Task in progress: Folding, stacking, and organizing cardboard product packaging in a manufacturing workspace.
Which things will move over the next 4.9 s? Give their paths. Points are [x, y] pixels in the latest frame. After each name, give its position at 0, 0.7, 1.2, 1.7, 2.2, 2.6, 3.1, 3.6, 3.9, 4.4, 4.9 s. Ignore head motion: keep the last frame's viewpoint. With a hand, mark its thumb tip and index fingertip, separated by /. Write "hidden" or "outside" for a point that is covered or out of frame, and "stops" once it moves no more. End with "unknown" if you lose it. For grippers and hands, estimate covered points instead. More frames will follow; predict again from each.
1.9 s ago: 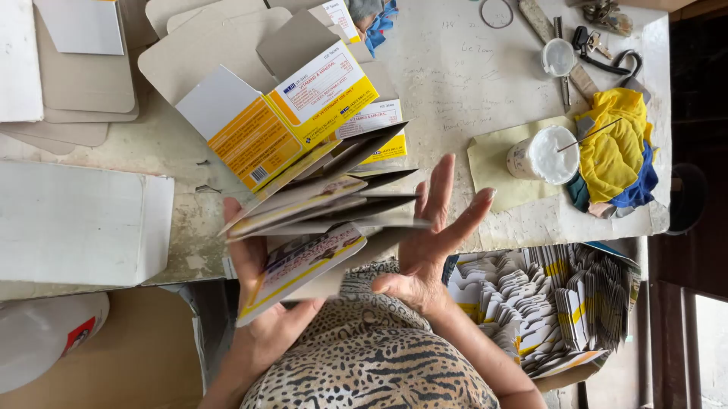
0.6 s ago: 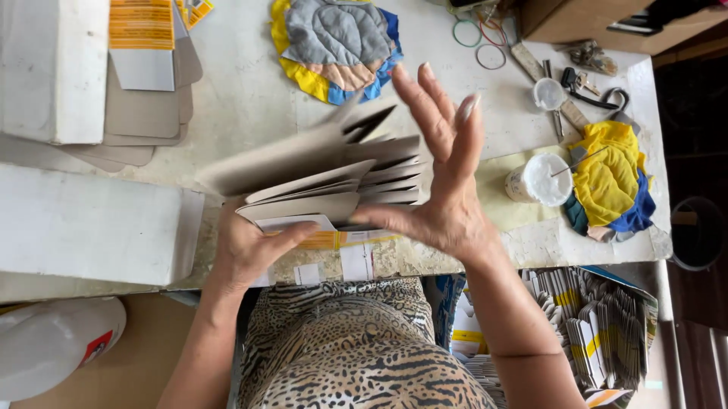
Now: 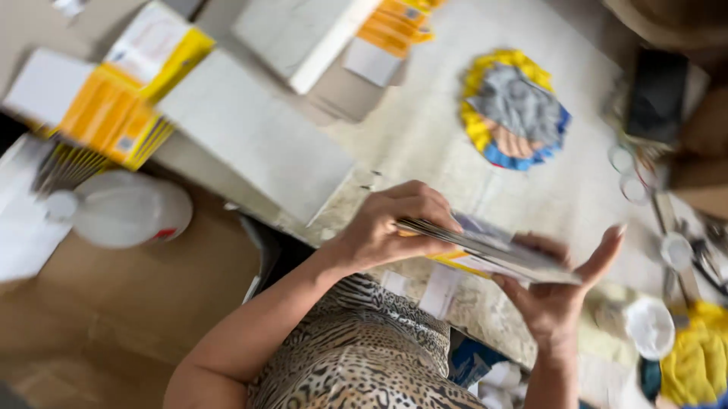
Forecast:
bundle of flat yellow cartons: [483, 252] [347, 198] outside outside [7, 165] [39, 146] [66, 161] stops
bundle of flat yellow cartons: [114, 97] [114, 97] [114, 97] [114, 97] [114, 97] [114, 97] [114, 97] [114, 97] [78, 31] [63, 1] [443, 154]
white plastic gallon jug: [131, 210] [131, 210] [131, 210] [104, 178] [132, 205] [147, 206] [130, 209] [148, 228] stops
left hand: [449, 252]/[452, 231] [210, 283]/[227, 169] outside [47, 237]/[14, 226] [88, 185]/[57, 175] [109, 178]/[59, 166] [73, 225]/[52, 191] outside outside [48, 14]/outside [378, 165]/[393, 149]
right hand: [495, 279]/[618, 234] [375, 250]/[380, 194] [109, 231]/[104, 148] [105, 177]/[68, 115] [127, 181]/[85, 131] [130, 185]/[101, 136] [102, 213]/[68, 146] [129, 151]/[29, 62] [141, 137]/[49, 54] [94, 128]/[27, 23] [487, 193]/[670, 205]

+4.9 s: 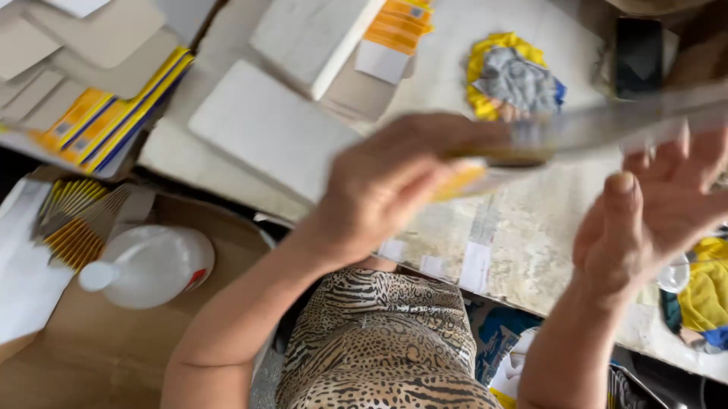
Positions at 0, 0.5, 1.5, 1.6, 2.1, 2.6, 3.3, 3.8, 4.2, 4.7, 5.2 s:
bundle of flat yellow cartons: [546, 142] [533, 183] [515, 200] [514, 210] [503, 214] [489, 231] [511, 225] [509, 218] [511, 240] [514, 225] [552, 200]
left hand: [470, 166]/[489, 148] [480, 208]/[467, 138] [458, 244]/[449, 173] [452, 241]/[440, 175] [445, 239]/[431, 184] [410, 231]/[413, 214] [448, 218]/[422, 175] [452, 248]/[438, 202] [457, 244]/[424, 188] [429, 190]/[465, 199] [482, 258]/[441, 174]
right hand: [547, 165]/outside [533, 251]/[610, 197] [512, 268]/[601, 223] [507, 271]/[595, 221] [517, 257]/[592, 224] [504, 264]/[594, 234] [500, 255]/[610, 218] [503, 264]/[598, 228] [500, 269]/[587, 239] [517, 269]/[608, 232] [547, 259]/[638, 224]

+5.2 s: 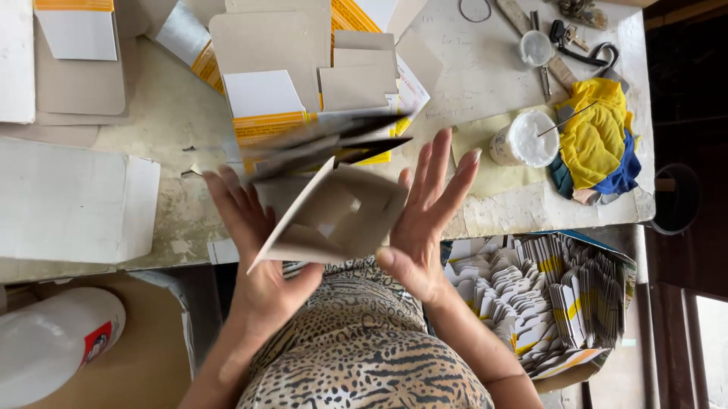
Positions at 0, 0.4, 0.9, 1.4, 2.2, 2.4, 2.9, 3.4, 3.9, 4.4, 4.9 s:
bundle of flat yellow cartons: [330, 187] [316, 95] [305, 94] [332, 150] [352, 175] [371, 154] [288, 182] outside outside outside outside
left hand: [324, 247]/[215, 175] [300, 101]/[202, 34] [265, 93]/[237, 61] [308, 168]/[299, 139] [312, 204]/[286, 171] [306, 213]/[293, 179] [149, 347]/[135, 292] outside outside outside outside
right hand: [379, 240]/[482, 159] [355, 84]/[445, 12] [346, 80]/outside [400, 118]/[518, 25] [357, 191]/[468, 125] [390, 194]/[445, 109] [267, 292]/[287, 155] outside outside outside outside

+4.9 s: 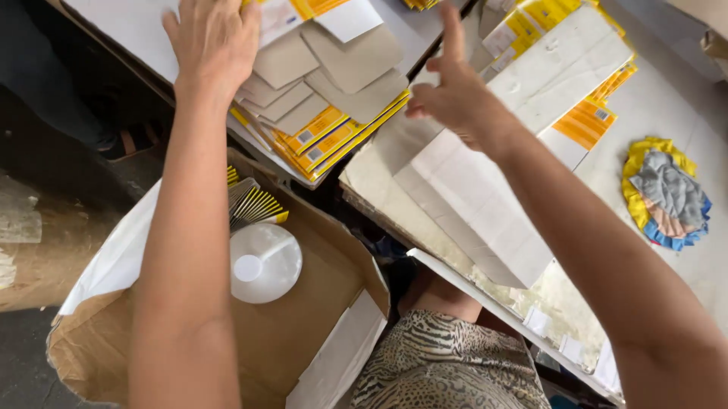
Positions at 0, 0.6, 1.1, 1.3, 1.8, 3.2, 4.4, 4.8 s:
bundle of flat yellow cartons: [313, 28] [288, 38] [300, 18] [325, 7] [579, 175] [615, 351] [593, 367] [594, 372]
left hand: [245, 10]/[240, 1] [236, 28]/[242, 15] [227, 12]/outside [248, 6]/outside [669, 281]/[637, 228] [630, 374]/[658, 307] [615, 379]/[638, 336] [618, 365]/[600, 319]
right hand: [414, 95]/[447, 3] [379, 53]/outside [328, 28]/[375, 7] [383, 25]/outside [682, 320]/[684, 246] [651, 391]/outside outside outside

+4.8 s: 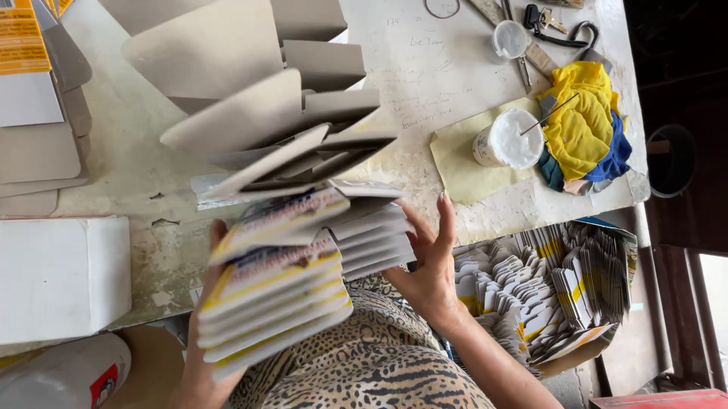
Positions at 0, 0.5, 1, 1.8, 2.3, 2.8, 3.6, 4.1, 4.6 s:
bundle of flat yellow cartons: [301, 256] [319, 252] [323, 250] [327, 257] [326, 250] [330, 198] [330, 171] [368, 191] [68, 378]
left hand: [233, 291]/[232, 222] [266, 277]/[244, 220] [244, 271]/[241, 221] [246, 261]/[248, 207] [301, 292]/[229, 223] [306, 258]/[272, 256] [271, 165]/[241, 143] [298, 240]/[241, 220] outside
right hand: [377, 260]/[441, 204] [379, 249]/[460, 170] [376, 250]/[457, 194] [384, 248]/[463, 191] [368, 265]/[465, 197] [458, 106]/[524, 5] [439, 163]/[418, 85] [362, 236]/[432, 141] [177, 366]/[138, 302]

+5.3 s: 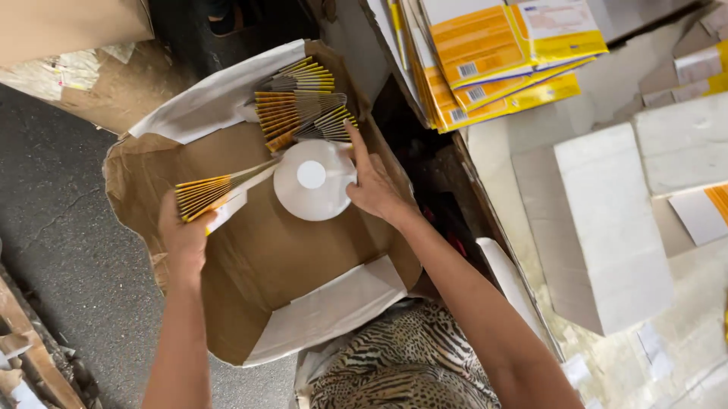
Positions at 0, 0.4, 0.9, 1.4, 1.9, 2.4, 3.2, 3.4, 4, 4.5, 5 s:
bundle of flat yellow cartons: [225, 195] [260, 182] [310, 147] [347, 128] [347, 128] [347, 128] hidden hidden hidden hidden hidden
bundle of flat yellow cartons: [506, 51] [506, 51] [506, 51] [506, 51] [479, 32] outside [646, 408] outside outside outside outside
white plastic gallon jug: [315, 180] [335, 198] [329, 194] [320, 189] stops
left hand: [215, 213]/[193, 192] [256, 202]/[245, 180] [306, 163]/[282, 145] outside outside outside [636, 403]/[678, 354] outside/[696, 359] outside/[682, 373] [606, 407]/[660, 373] outside/[676, 403]
right hand: [353, 185]/[360, 121] [338, 181]/[359, 117] [343, 178]/[376, 129] [408, 147]/[475, 35] [412, 121]/[473, 26] [440, 117]/[611, 4] outside outside outside outside outside

